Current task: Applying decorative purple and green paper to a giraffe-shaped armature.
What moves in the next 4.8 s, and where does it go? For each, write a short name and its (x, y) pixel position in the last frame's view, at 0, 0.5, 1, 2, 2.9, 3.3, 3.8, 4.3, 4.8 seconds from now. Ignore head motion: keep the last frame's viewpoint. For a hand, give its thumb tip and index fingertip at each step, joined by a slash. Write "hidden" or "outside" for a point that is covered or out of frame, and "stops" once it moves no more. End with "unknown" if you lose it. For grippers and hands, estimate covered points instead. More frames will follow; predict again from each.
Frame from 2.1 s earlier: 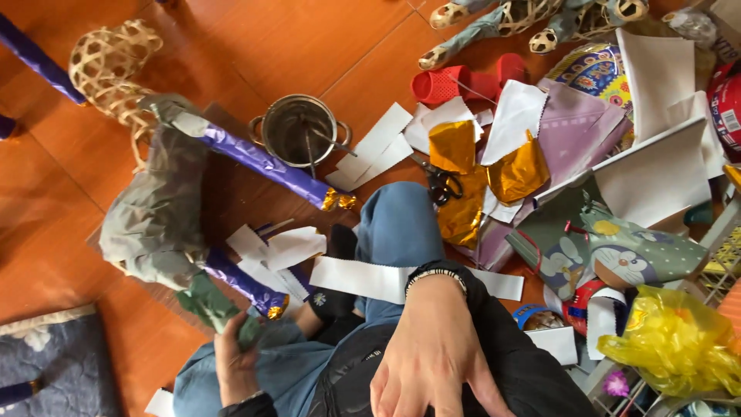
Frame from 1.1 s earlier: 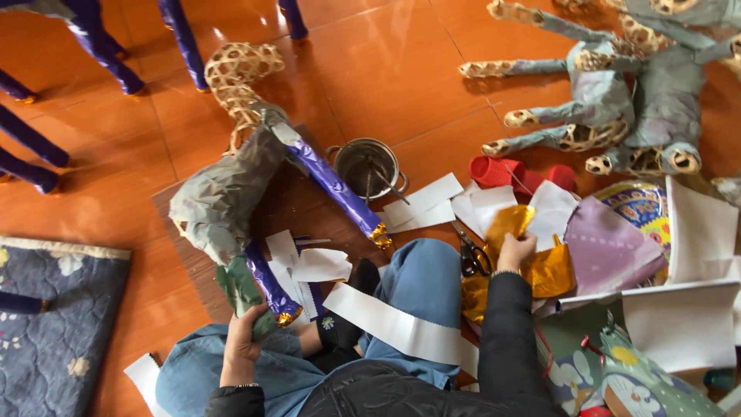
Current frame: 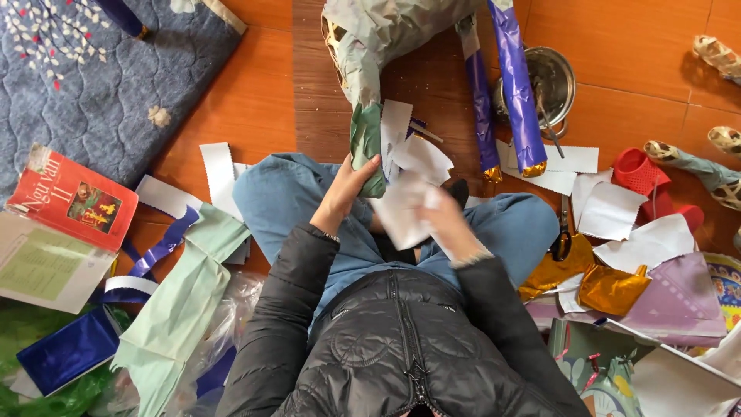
gold foil piece with white backing: (402, 211) (370, 209) (357, 202) (340, 181) (354, 185) (353, 188) (353, 184) (360, 176) (365, 184)
left hand: (388, 151)/(375, 150) (375, 156)/(356, 154) (342, 195)/(366, 221) (332, 175)/(356, 179) (365, 192)/(361, 178) (365, 197)/(360, 182) (361, 190)/(358, 179) (356, 172)/(358, 168) (370, 157)/(361, 142)
right hand: (411, 206)/(422, 187) (370, 173)/(363, 169) (365, 177)/(361, 169) (342, 199)/(336, 175) (369, 187)/(368, 182) (367, 191)/(370, 189) (364, 178)/(367, 179) (364, 168)/(367, 149) (365, 163)/(371, 143)

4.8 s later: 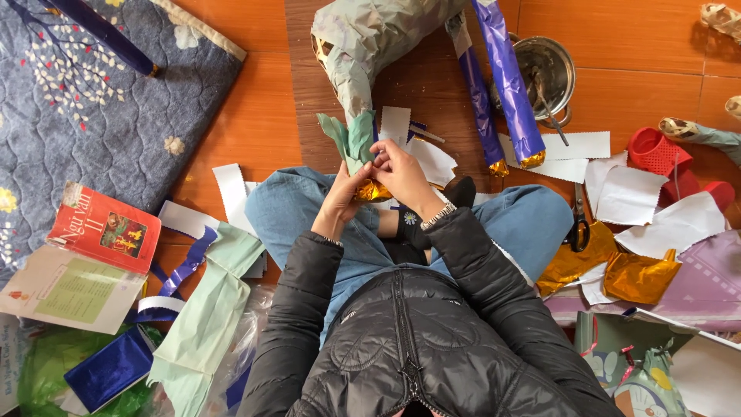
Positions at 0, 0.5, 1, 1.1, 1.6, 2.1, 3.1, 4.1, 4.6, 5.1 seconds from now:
paper-covered woven animal armature: (376, 32) (374, 33) (376, 32) (377, 31) (380, 29) (391, 33) (407, 21) (404, 25) (401, 28) (385, 33)
gold foil piece with white backing: (369, 190) (381, 186) (380, 189) (377, 189) (372, 187) (369, 191) (351, 187) (354, 193) (358, 196) (350, 186)
gold foil piece with white backing: (594, 180) (594, 180) (594, 180) (594, 180) (594, 180) (594, 180) (594, 180) (609, 181) (615, 187) (513, 192)
long purple paper strip with white backing: (492, 243) (492, 243) (492, 243) (492, 243) (492, 243) (509, 240) (477, 252) stops
white square paper sheet: (629, 196) (629, 196) (629, 196) (629, 196) (629, 196) (629, 196) (621, 192) (669, 226) stops
left hand: (373, 163)/(363, 149) (378, 166)/(364, 153) (385, 168)/(370, 153) (381, 169)/(369, 156) (385, 169)/(371, 150) (381, 170)/(369, 148) (358, 173)/(356, 171) (362, 178)/(359, 173) (367, 180)/(361, 164) (359, 206)/(357, 190)
right hand: (367, 170)/(371, 150) (385, 199)/(398, 176) (382, 183)/(391, 181) (379, 177)/(387, 176) (381, 175)/(374, 176) (459, 183)/(454, 171) (620, 215)/(616, 221) (592, 211)/(585, 210) (604, 209)/(605, 218) (498, 217)/(496, 206)

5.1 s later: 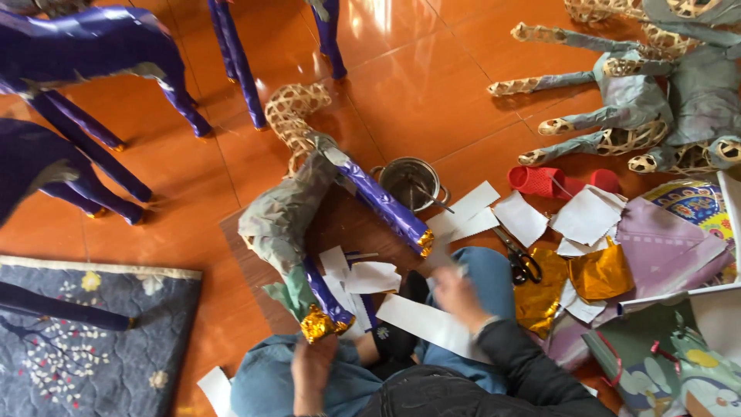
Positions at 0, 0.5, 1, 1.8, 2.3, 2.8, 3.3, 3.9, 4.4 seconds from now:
paper-covered woven animal armature: (289, 208) (289, 207) (286, 217) (268, 224) (271, 221) stops
gold foil piece with white backing: (440, 259) (333, 353) (332, 353) (296, 342) (306, 332) (317, 325) (327, 324) stops
left hand: (331, 338)/(324, 325) (318, 346)/(327, 338) (310, 347)/(322, 334) (299, 348)/(308, 339) (309, 331)/(315, 324) (309, 314)/(307, 309) (321, 311)/(312, 305) stops
right hand: (441, 284)/(433, 277) (334, 339)/(333, 318) (349, 333)/(350, 328) (318, 340)/(322, 333) (308, 324)/(317, 318) (308, 317)/(309, 303) (318, 303)/(311, 299) (324, 319)/(335, 316) (318, 323)/(321, 308)

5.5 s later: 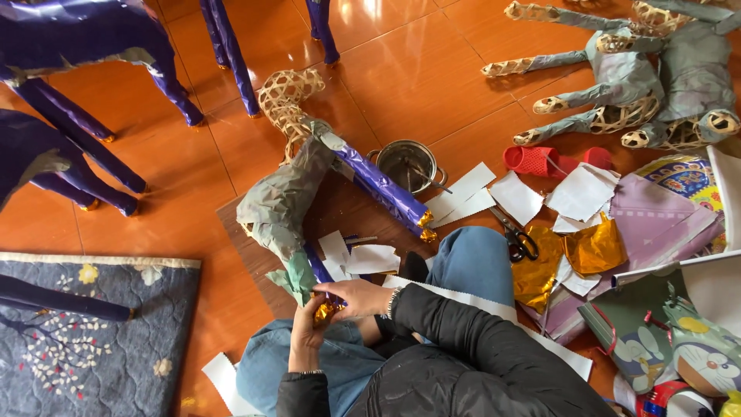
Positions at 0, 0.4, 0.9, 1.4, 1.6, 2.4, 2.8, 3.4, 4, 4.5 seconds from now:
paper-covered woven animal armature: (287, 195) (287, 197) (281, 197) (278, 200) (276, 198) (277, 195) (272, 199) (265, 200) (255, 207) (267, 202)
gold foil piece with white backing: (324, 312) (321, 313) (315, 315) (309, 322) (306, 324) (308, 324) (313, 316) (315, 314) (300, 318) (320, 312)
long purple paper strip with white backing: (480, 305) (480, 305) (481, 313) (437, 285) (427, 231) (447, 235) (433, 203) (411, 271) stops
thin dark glue stick: (409, 180) (409, 180) (409, 180) (409, 180) (416, 174) (437, 155) stops
left hand: (323, 296)/(321, 289) (321, 297)/(318, 295) (317, 297)/(310, 295) (310, 305)/(303, 301) (308, 306)/(307, 306) (310, 304)/(304, 296) (314, 292)/(307, 285) (309, 290)/(306, 280) (263, 315)/(288, 301) (288, 303)/(292, 307)
right hand: (332, 324)/(311, 289) (340, 311)/(329, 278) (392, 296)/(384, 267) (410, 239)/(417, 245) (413, 190)/(419, 195) (386, 177)/(384, 181) (396, 171)/(398, 168) (297, 301)/(279, 289) (298, 309)/(279, 297) (320, 292)/(324, 298)

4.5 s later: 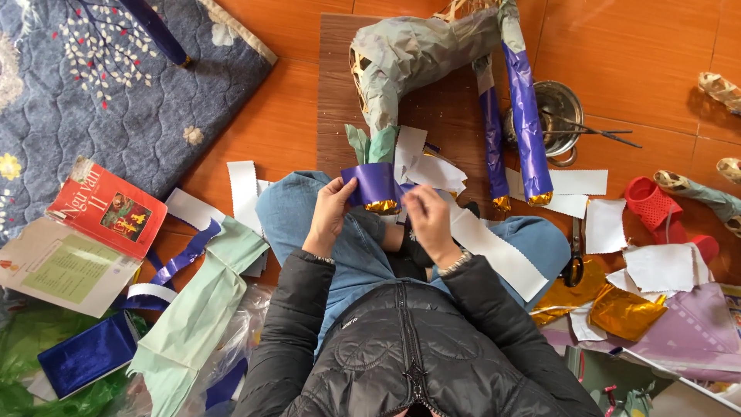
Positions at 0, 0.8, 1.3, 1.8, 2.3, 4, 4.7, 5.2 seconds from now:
gold foil piece with white backing: (380, 206) (383, 207) (390, 207) (392, 212) (385, 210) (375, 223) (386, 221) (386, 221)
long purple paper strip with white backing: (457, 222) (453, 212) (458, 213) (455, 210) (451, 211) (327, 129) (432, 150) (438, 148)
left hand: (358, 177)/(358, 182) (365, 185)/(355, 172) (408, 206)/(370, 173) (406, 195)/(374, 170) (384, 177)/(378, 172) (364, 148)/(352, 144) (413, 186)/(370, 148) (412, 190)/(387, 167)
right hand: (403, 194)/(400, 200) (415, 190)/(415, 197) (417, 190)/(415, 198) (422, 193)/(414, 216) (373, 161)/(392, 153) (367, 199)/(385, 158) (402, 173)/(401, 179) (403, 173)/(402, 176)

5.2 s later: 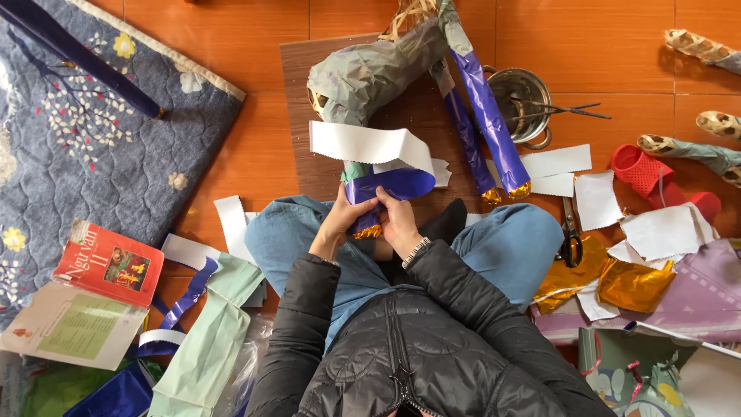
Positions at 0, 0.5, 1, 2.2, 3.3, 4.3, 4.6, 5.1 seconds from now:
long purple paper strip with white backing: (405, 153) (418, 170) (391, 183) (412, 204) (435, 157) (362, 199) (344, 183) (383, 133)
left hand: (386, 199)/(360, 180) (389, 195)/(347, 167) (389, 203)/(355, 177) (345, 199)/(356, 200) (366, 184)/(329, 164) (387, 205)/(361, 171) (350, 181)/(310, 158) (394, 144)/(363, 87)
right hand: (374, 184)/(376, 187) (467, 190)/(462, 200) (346, 183)/(358, 179) (350, 178)/(347, 194) (379, 175)/(384, 177) (342, 175)/(350, 178) (339, 176)/(342, 171) (366, 168)/(368, 159)

